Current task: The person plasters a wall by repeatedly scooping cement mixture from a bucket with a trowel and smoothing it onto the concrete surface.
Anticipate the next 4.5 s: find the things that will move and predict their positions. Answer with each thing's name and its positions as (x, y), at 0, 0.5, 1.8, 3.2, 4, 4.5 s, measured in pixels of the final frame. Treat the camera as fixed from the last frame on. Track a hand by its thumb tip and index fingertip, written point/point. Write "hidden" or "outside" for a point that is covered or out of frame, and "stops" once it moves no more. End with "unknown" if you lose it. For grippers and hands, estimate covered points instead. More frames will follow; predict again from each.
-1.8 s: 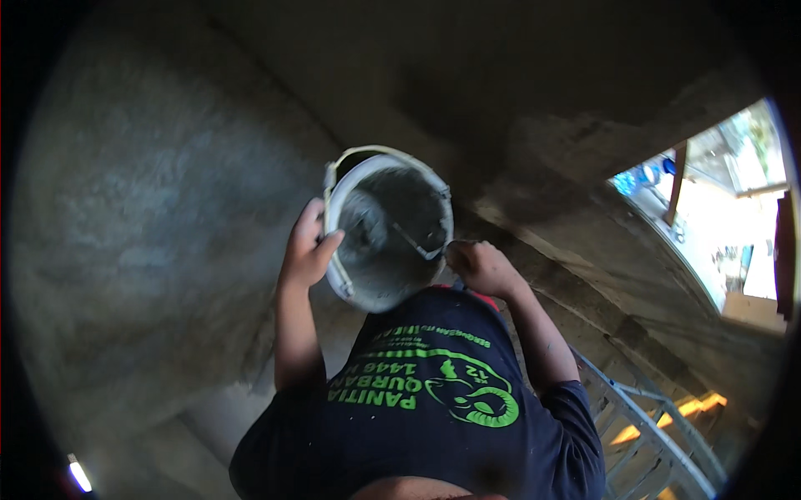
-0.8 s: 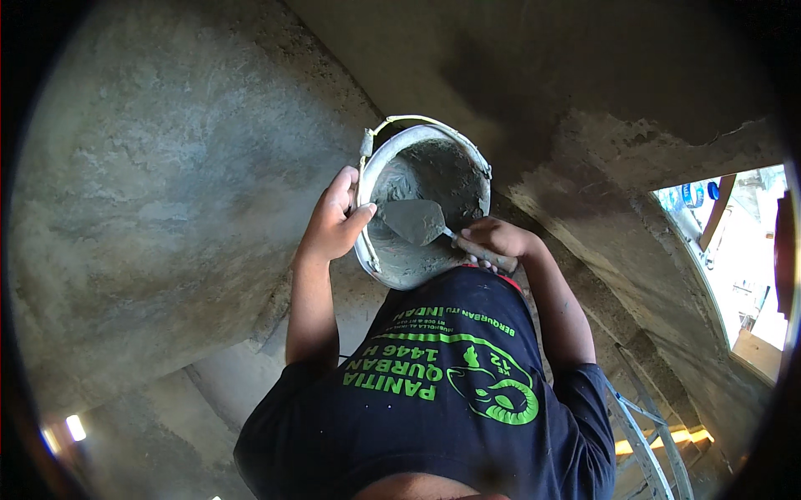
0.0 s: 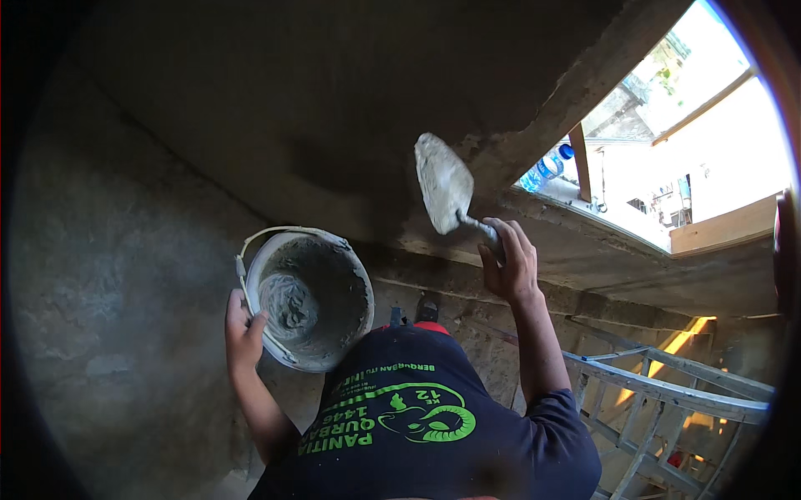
metal plastering trowel: (452, 200) (476, 139) (488, 180) (341, 295) (324, 315) (415, 272)
left hand: (263, 314)/(256, 297) (266, 312)/(258, 293) (263, 313)/(256, 296) (280, 316)/(271, 300) (269, 313)/(266, 294) (265, 307)/(260, 291)
right hand: (484, 247)/(487, 220) (485, 204)/(493, 175) (490, 225)/(498, 202) (392, 299)/(395, 297) (355, 306)/(362, 318) (442, 322)/(436, 309)

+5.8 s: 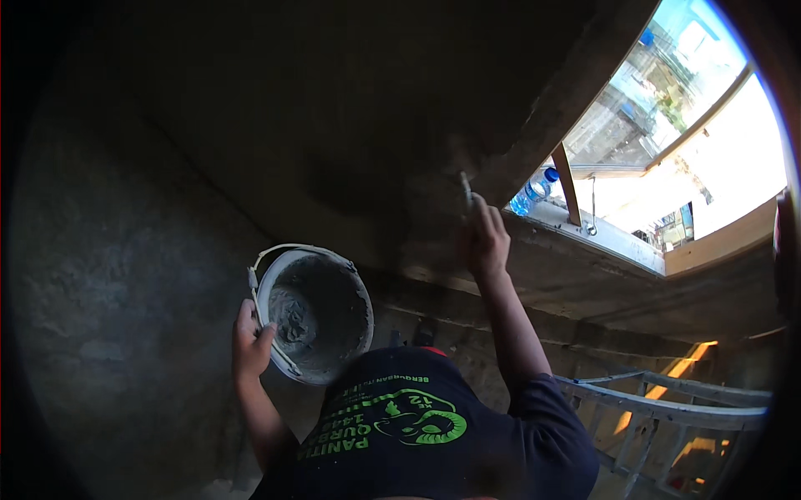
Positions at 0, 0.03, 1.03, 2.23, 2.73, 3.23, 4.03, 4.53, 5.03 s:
metal plastering trowel: (461, 170) (453, 173) (472, 176) (328, 318) (335, 318) (382, 276) (429, 203) (418, 207) (475, 203)
left hand: (272, 327)/(266, 311) (271, 327)/(265, 311) (258, 320)/(252, 303) (271, 327)/(265, 311) (274, 327)/(264, 309) (268, 322)/(261, 303) stops
right hand: (470, 223)/(476, 199) (466, 220)/(471, 197) (467, 231)/(476, 211) (353, 324)/(367, 336) (362, 318)/(363, 336) (417, 319)/(416, 294) (451, 248)/(453, 224) (447, 245)/(444, 222) (484, 242)/(486, 223)

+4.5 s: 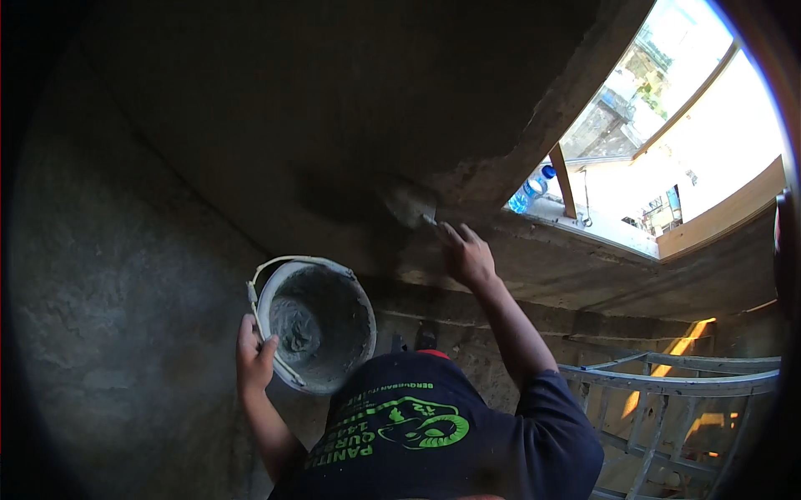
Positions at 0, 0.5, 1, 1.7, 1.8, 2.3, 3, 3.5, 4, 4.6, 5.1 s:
metal plastering trowel: (418, 211) (474, 204) (441, 197) (436, 206) (435, 216) (452, 205) (427, 207) (416, 200) (470, 197) (445, 190) (480, 188)
right hand: (449, 247)/(445, 224) (485, 241)/(486, 222) (460, 237)/(458, 209) (459, 240)/(448, 213) (462, 251)/(450, 227) (476, 244)/(468, 217) (452, 245)/(439, 216) (434, 237)/(425, 206) (489, 229)/(483, 207) (461, 222)/(456, 197) (483, 231)/(490, 209)

